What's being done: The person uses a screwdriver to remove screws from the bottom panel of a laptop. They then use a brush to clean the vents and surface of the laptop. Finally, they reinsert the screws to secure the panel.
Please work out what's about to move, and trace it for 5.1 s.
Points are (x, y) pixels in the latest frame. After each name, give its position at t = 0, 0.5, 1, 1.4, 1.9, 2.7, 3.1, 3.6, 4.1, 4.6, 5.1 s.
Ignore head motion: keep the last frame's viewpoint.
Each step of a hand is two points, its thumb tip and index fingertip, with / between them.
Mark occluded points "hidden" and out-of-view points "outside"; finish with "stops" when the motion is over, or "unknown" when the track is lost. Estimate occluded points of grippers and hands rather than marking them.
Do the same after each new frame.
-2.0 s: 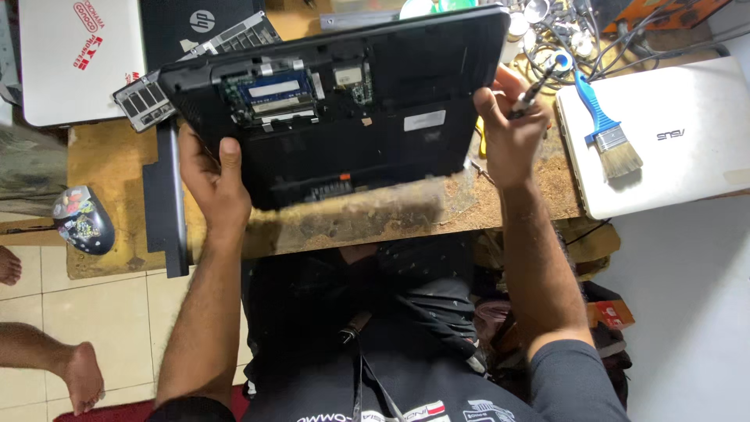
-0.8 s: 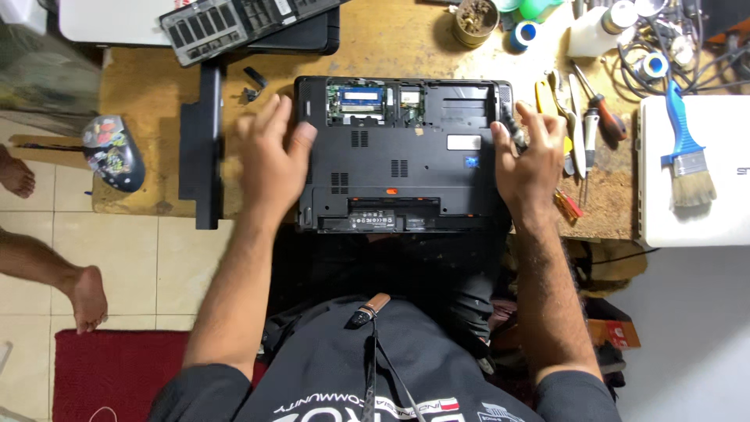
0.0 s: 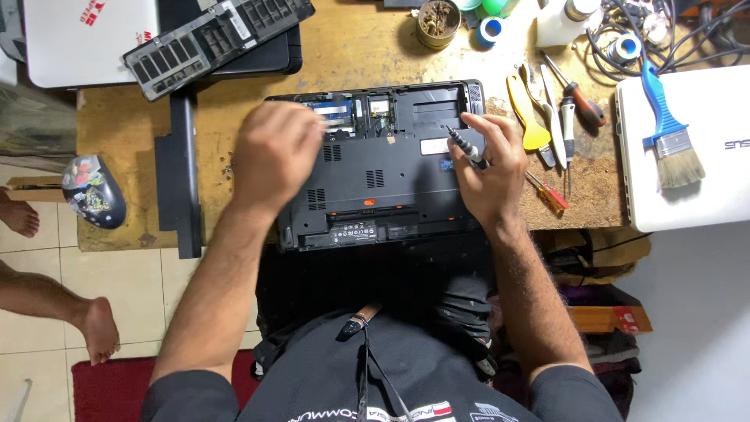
silver precision screwdriver: (465, 147) (432, 139) (423, 142) (423, 148) (419, 153) (404, 102) (472, 149) (469, 150) (466, 155) (468, 158) (456, 167)
small black flat strip: (313, 113) (408, 122) (411, 117) (409, 120) (403, 122) (407, 119) stops
left hand: (321, 122)/(320, 123) (390, 117)/(378, 121) (390, 119)/(379, 118) (388, 117)/(379, 120) (379, 125)/(378, 122) (384, 127)/(384, 124) (331, 237)/(311, 199) (337, 245)/(317, 208) (240, 192)/(237, 187) (253, 191)/(242, 191) (308, 190)/(304, 191)
right hand: (452, 142)/(464, 114) (434, 122)/(445, 97) (437, 121)/(450, 99) (439, 121)/(451, 100) (436, 125)/(445, 103) (407, 106)/(412, 85) (467, 169)/(485, 131) (460, 170)/(468, 152) (463, 172)/(468, 159) (462, 175)/(468, 160) (451, 175)/(454, 165)

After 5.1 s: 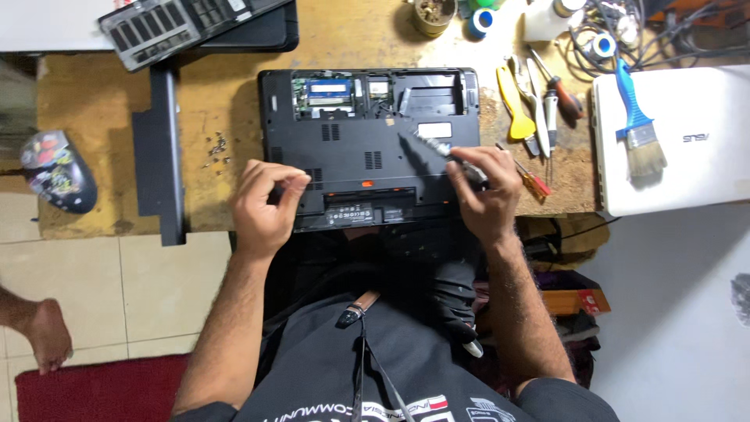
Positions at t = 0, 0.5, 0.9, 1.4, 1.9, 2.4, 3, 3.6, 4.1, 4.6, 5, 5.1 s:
small red screwdriver: (531, 179) (529, 174) (463, 154) (324, 112) (279, 109) (265, 108) hidden hidden hidden hidden hidden hidden
left hand: (308, 173)/(303, 175) (301, 172)/(295, 172) (287, 166)/(296, 169) (275, 132)/(272, 132) (270, 132)/(264, 131) (261, 128)/(267, 122) (248, 126)/(255, 115) (231, 162)/(223, 156) (230, 150)/(221, 158) (252, 155)/(263, 170) (282, 156)/(279, 163) (286, 157)/(280, 159)
right hand: (449, 161)/(452, 152) (523, 158)/(528, 149) (544, 156)/(544, 155) (322, 112)/(319, 104) (283, 109)/(276, 107) (263, 103)/(266, 95) (259, 96)/(253, 99) (272, 97)/(218, 78) (272, 95)/(227, 77) (242, 100)/(248, 96) (262, 100)/(246, 104) (263, 103)/(249, 109)

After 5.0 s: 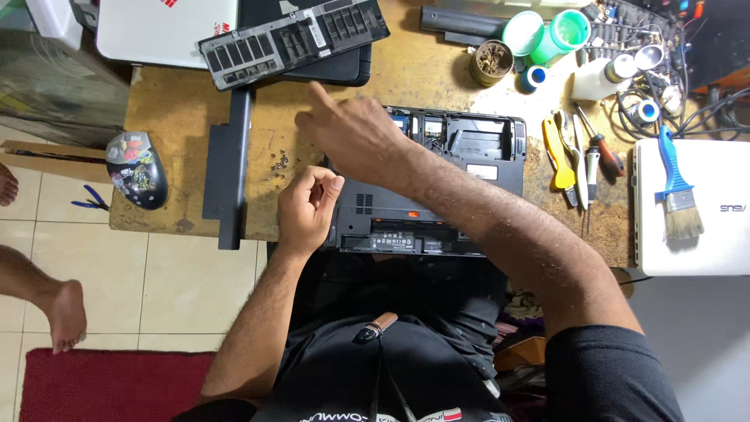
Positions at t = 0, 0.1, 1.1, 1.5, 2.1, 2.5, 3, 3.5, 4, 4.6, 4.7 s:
small red screwdriver: hidden hidden (520, 159) (579, 166) (552, 148) (545, 142) (543, 144) (542, 150) (534, 147) (541, 146) (541, 146)
left hand: (339, 177)/(334, 183) (343, 179)/(335, 179) (450, 162)/(452, 162) (512, 161)/(509, 162) (518, 150)/(527, 155) (511, 148)/(524, 154) (534, 152)/(523, 143) (401, 159)/(413, 149) (376, 170)/(383, 169) stops
right hand: (331, 125)/(317, 128) (331, 129)/(318, 132) (526, 157)/(526, 151) (582, 162)/(582, 162) (553, 143)/(560, 138) (543, 141)/(548, 141) (547, 145)/(535, 122) (553, 143)/(543, 119) (531, 138)/(541, 130) (543, 144)/(537, 122) (540, 143)/(539, 130)

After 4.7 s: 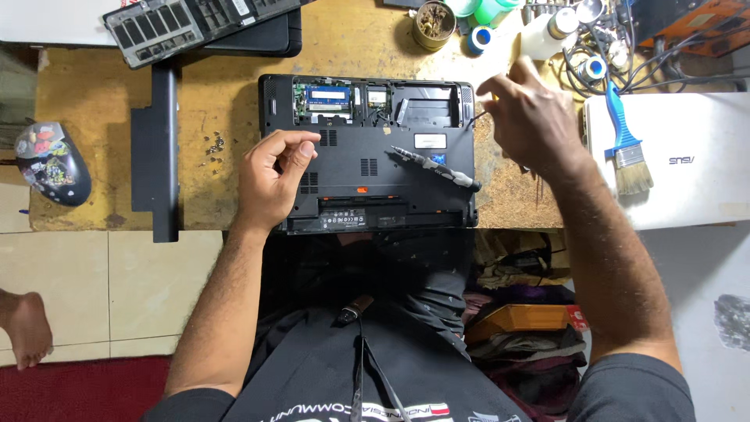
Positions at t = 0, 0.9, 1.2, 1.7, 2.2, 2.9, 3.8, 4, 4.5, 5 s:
small red screwdriver: (485, 109) (485, 109) (485, 110) (485, 110) (485, 111) (502, 104) (399, 175) (361, 175) (329, 193) (296, 204)
left hand: (309, 145)/(318, 141) (308, 143)/(317, 140) (307, 143)/(316, 140) (305, 143)/(315, 140) (305, 143)/(314, 140) (215, 144)/(220, 138) (273, 183)/(266, 190) (295, 196)/(291, 195) (296, 207)/(294, 207) (283, 212)/(293, 205)
right hand: (484, 105)/(482, 91) (489, 107)/(476, 78) (490, 109)/(479, 86) (494, 110)/(481, 84) (490, 109)/(481, 86) (494, 104)/(500, 97) (388, 183)/(388, 165) (345, 183)/(349, 168) (316, 201)/(317, 187) (290, 203)/(290, 198)

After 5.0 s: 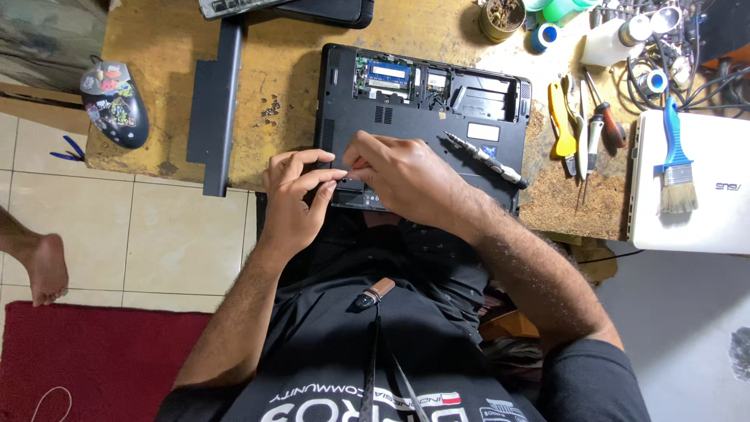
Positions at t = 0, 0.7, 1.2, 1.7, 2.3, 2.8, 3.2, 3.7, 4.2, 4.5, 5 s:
small red screwdriver: (356, 172) (338, 181) hidden hidden hidden hidden hidden hidden hidden (465, 146) (572, 197)
left hand: (333, 181)/(343, 176) (357, 178)/(345, 178) (336, 167)/(340, 190) (321, 158)/(333, 143) (293, 107)/(287, 108) (331, 131)/(329, 144) (335, 129)/(332, 140) (336, 131)/(332, 140) (337, 132)/(332, 140) (352, 138)/(354, 135) (497, 197)/(492, 194)
right hand: (351, 171)/(352, 165) (329, 187)/(344, 169) (351, 181)/(337, 174) (346, 181)/(321, 174) (358, 172)/(328, 165) (356, 176)/(336, 173) (364, 176)/(345, 172) (360, 179)/(346, 179) (363, 181)/(352, 176) (441, 154)/(443, 146) (563, 192)/(576, 189)

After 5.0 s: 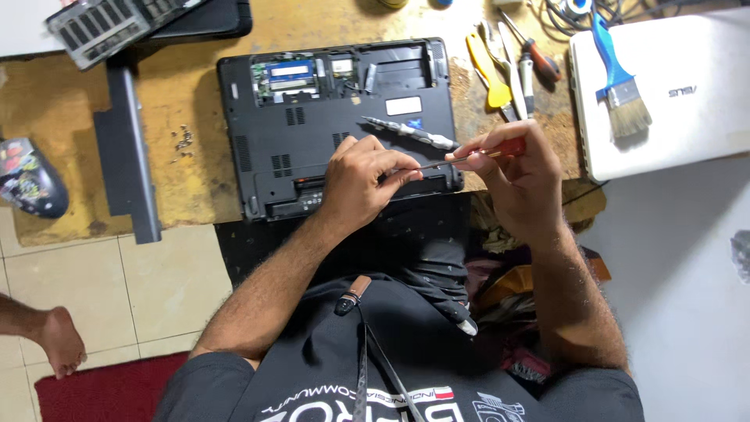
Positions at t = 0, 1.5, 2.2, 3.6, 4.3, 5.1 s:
small red screwdriver: (483, 154) (401, 172) hidden hidden hidden hidden
left hand: (419, 171)/(413, 169) (392, 189)/(394, 175) (394, 170)/(381, 184) (338, 143)/(347, 131) (343, 146)/(348, 134) (343, 146)/(345, 135)
right hand: (472, 151)/(486, 144) (389, 177)/(399, 165) (397, 176)/(395, 171) (424, 177)/(377, 158) (426, 176)/(370, 161) (401, 174)/(396, 167)

